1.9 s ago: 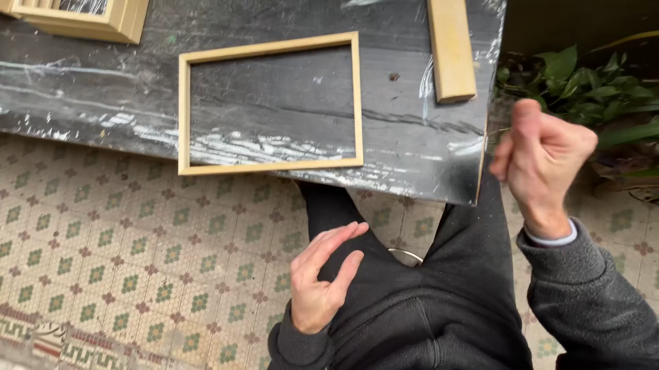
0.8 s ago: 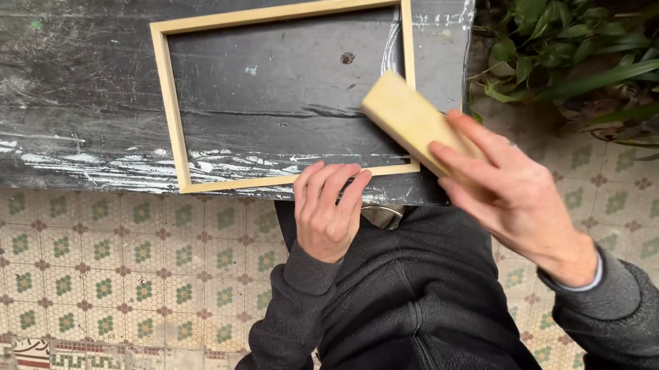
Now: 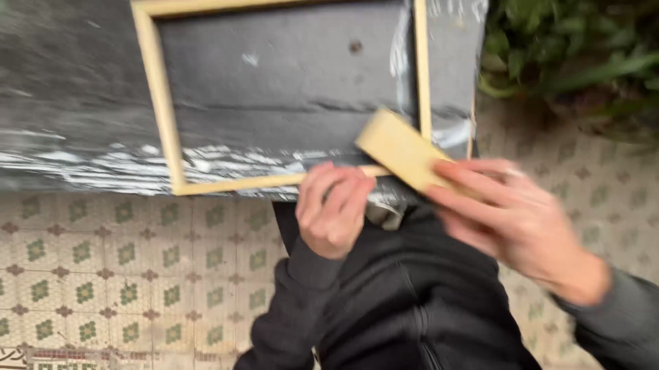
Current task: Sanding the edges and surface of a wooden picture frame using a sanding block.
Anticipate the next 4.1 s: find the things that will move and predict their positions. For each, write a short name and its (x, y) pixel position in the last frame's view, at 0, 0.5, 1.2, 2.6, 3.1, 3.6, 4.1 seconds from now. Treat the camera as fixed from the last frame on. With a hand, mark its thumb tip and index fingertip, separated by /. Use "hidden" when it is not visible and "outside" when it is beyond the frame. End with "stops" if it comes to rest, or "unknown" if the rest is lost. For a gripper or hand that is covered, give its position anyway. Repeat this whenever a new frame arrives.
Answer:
rectangular wooden picture frame: (288, 91) (283, 87) (291, 87) (304, 80) (301, 79) (296, 77) (303, 83)
yellow sanding block: (438, 175) (435, 178) (411, 169) (455, 146) (448, 143) (444, 136) (443, 143)
right hand: (463, 211)/(448, 178) (459, 213)/(444, 180) (432, 211)/(425, 179) (443, 196)/(433, 163) (438, 189)/(430, 158) (437, 196)/(428, 161) (442, 198)/(432, 168)

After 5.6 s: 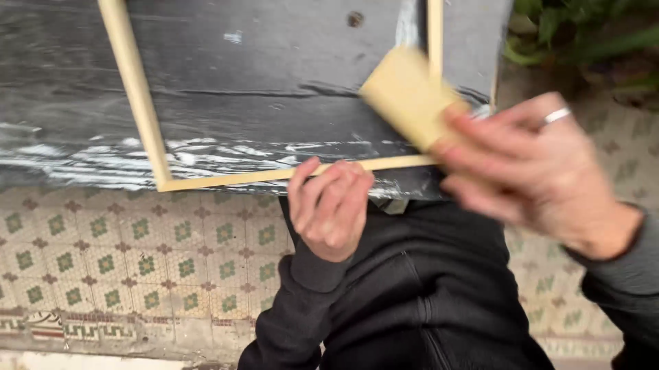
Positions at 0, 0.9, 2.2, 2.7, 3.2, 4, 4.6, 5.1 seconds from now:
rectangular wooden picture frame: (285, 67) (278, 68) (289, 70) (289, 72) (321, 70) (324, 52) (324, 60) (323, 59)
yellow sanding block: (448, 132) (471, 164) (483, 134) (563, 148) (646, 161) (432, 139) (461, 142) (462, 139)
left hand: (362, 174)/(368, 173) (361, 179)/(366, 173) (368, 176)/(368, 174) (407, 197)/(415, 179) (472, 88)/(429, 28) (357, 167)/(359, 160) (370, 171)/(360, 163) (372, 171)/(363, 165)
right hand: (461, 198)/(447, 162) (489, 188)/(473, 164) (469, 190)/(459, 157) unknown

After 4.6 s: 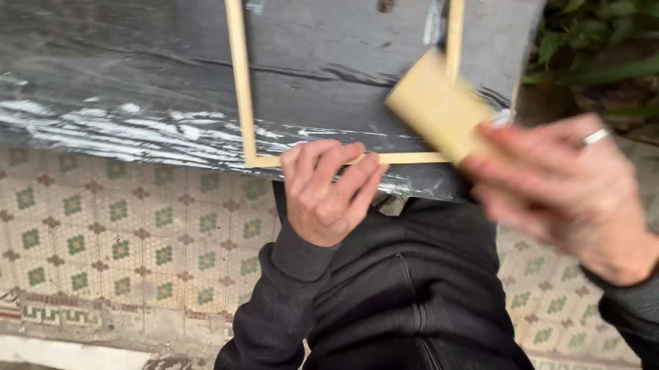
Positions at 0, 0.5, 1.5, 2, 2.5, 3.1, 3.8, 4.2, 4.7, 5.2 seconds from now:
rectangular wooden picture frame: (348, 41) (348, 40) (352, 48) (346, 57) (343, 46) (347, 37) (342, 48) (350, 7) stops
yellow sanding block: (477, 142) (478, 138) (465, 132) (452, 140) (442, 125) (445, 158) (451, 134) (505, 130) (496, 137) (482, 144)
right hand: (474, 193)/(466, 157) (470, 179)/(463, 149) (451, 180)/(459, 156) (455, 192)/(458, 166) (436, 171)/(445, 149) (453, 158)/(464, 134) (457, 188)/(461, 161) (486, 175)/(486, 145) (486, 181)/(484, 152) (476, 184)/(477, 154)

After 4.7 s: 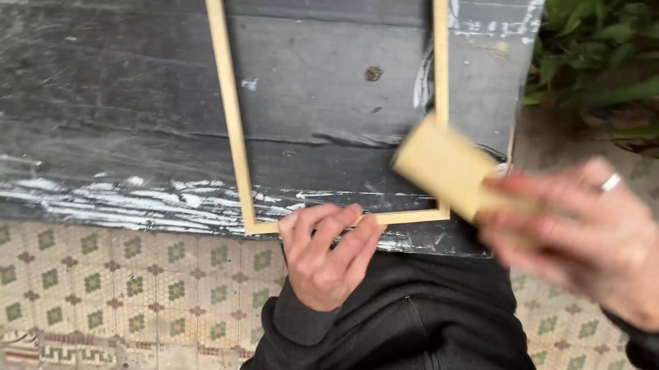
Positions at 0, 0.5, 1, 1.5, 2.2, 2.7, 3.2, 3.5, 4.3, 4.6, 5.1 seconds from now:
rectangular wooden picture frame: (333, 82) (333, 82) (330, 84) (328, 90) (324, 96) (314, 94) (317, 95) (327, 89) (326, 82) stops
yellow sanding block: (488, 197) (473, 205) (477, 195) (475, 204) (438, 206) (437, 204) (430, 197) (470, 212) (460, 212) (474, 204) (454, 220)
left hand: (377, 229)/(369, 220) (376, 224)/(369, 216) (376, 228)/(368, 218) (374, 228)/(367, 219) (373, 224)/(365, 216) (366, 221)/(358, 213) (366, 220)/(359, 214) (373, 228)/(365, 218) stops
right hand: (481, 240)/(476, 214) (470, 243)/(469, 219) (473, 240)/(466, 214) (470, 245)/(460, 220) (458, 253)/(450, 226) (458, 252)/(450, 222) (458, 252)/(449, 224) (478, 251)/(465, 225) (484, 247)/(470, 221) (459, 238)/(454, 212) (455, 250)/(453, 221)

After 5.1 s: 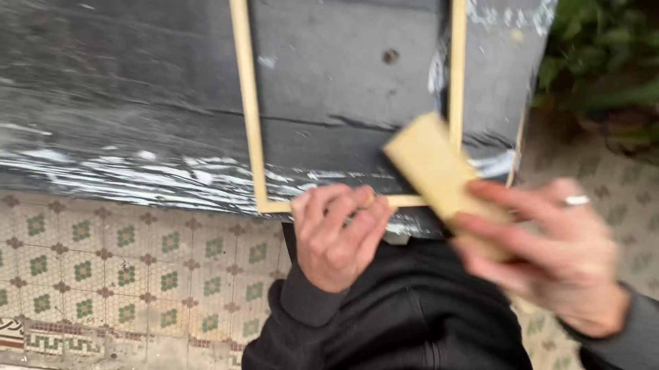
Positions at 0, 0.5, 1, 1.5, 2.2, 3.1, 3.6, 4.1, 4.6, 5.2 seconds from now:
rectangular wooden picture frame: (351, 70) (351, 78) (352, 88) (360, 90) (347, 74) (348, 70) (347, 74) (336, 74) (350, 85) (358, 81)
yellow sanding block: (468, 206) (457, 215) (451, 186) (490, 167) (471, 207) (483, 189) (476, 195) (455, 199) (457, 190) (486, 185)
right hand: (467, 236)/(468, 205) (473, 246)/(465, 224) (478, 239)/(466, 211) (490, 230)/(476, 204) (497, 251)/(490, 225) (487, 226)/(481, 204) (501, 230)/(490, 206) (483, 242)/(477, 218) (479, 238)/(468, 206) (468, 221)/(472, 191)

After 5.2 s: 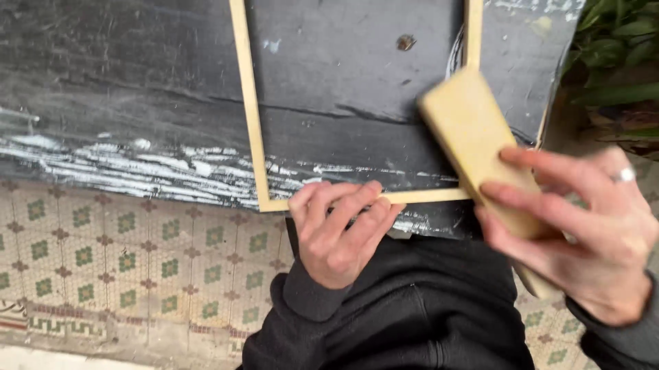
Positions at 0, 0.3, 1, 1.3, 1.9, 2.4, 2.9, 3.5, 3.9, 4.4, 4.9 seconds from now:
rectangular wooden picture frame: (358, 62) (355, 69) (353, 69) (343, 66) (365, 70) (346, 69) (360, 79) (346, 70) (343, 63) (329, 54) (337, 64)
yellow sanding block: (494, 179) (474, 181) (492, 175) (469, 163) (520, 199) (453, 195) (487, 158) (463, 163) (489, 202) (456, 195) (464, 163)
left hand: (396, 206)/(382, 203) (391, 207)/(380, 201) (388, 208)/(375, 205) (384, 206)/(373, 205) (399, 217)/(388, 212) (384, 210)/(375, 205) (383, 212)/(383, 207) (376, 210)/(375, 205) (375, 212)/(376, 206) stops
right hand: (473, 217)/(480, 185) (474, 227)/(477, 197) (483, 228)/(485, 196) (490, 223)/(486, 190) (486, 238)/(475, 202) (493, 237)/(480, 201) (495, 224)/(485, 188) (473, 218)/(463, 195) (507, 226)/(499, 206) (490, 240)/(479, 208) (490, 221)/(479, 194)

